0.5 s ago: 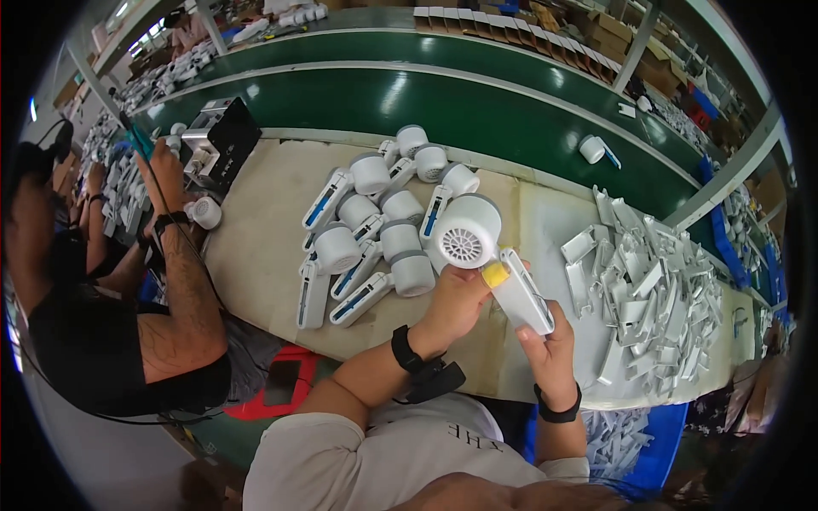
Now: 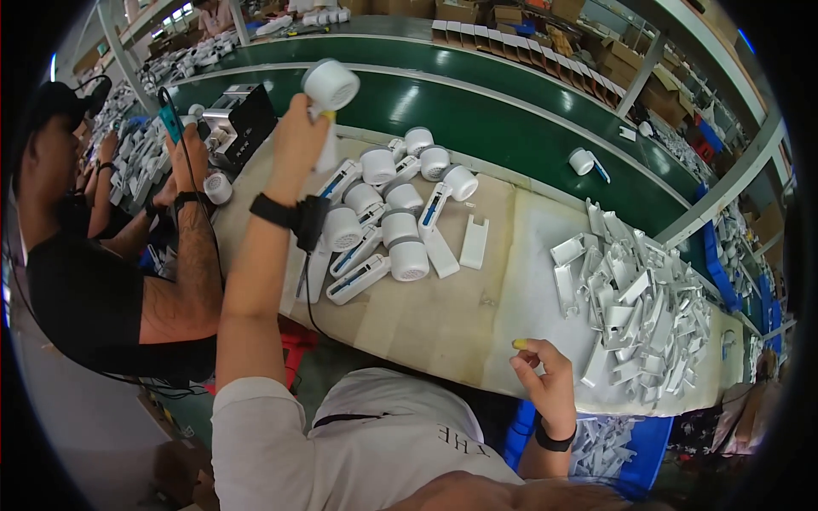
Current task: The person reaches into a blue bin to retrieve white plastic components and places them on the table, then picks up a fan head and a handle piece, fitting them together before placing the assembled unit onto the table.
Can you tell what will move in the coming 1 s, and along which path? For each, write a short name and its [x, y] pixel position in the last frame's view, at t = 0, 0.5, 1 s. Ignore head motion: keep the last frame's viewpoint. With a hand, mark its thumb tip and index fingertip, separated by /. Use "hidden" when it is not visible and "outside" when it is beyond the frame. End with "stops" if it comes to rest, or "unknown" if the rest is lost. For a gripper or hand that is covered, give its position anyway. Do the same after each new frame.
white handheld fan: [327, 109] [275, 176] [299, 220]
left hand: [324, 114]/[312, 102] [282, 139]/[270, 118] [436, 423]/[447, 416]
right hand: [517, 360]/[523, 344] [550, 417]/[562, 405] [519, 456]/[561, 436]

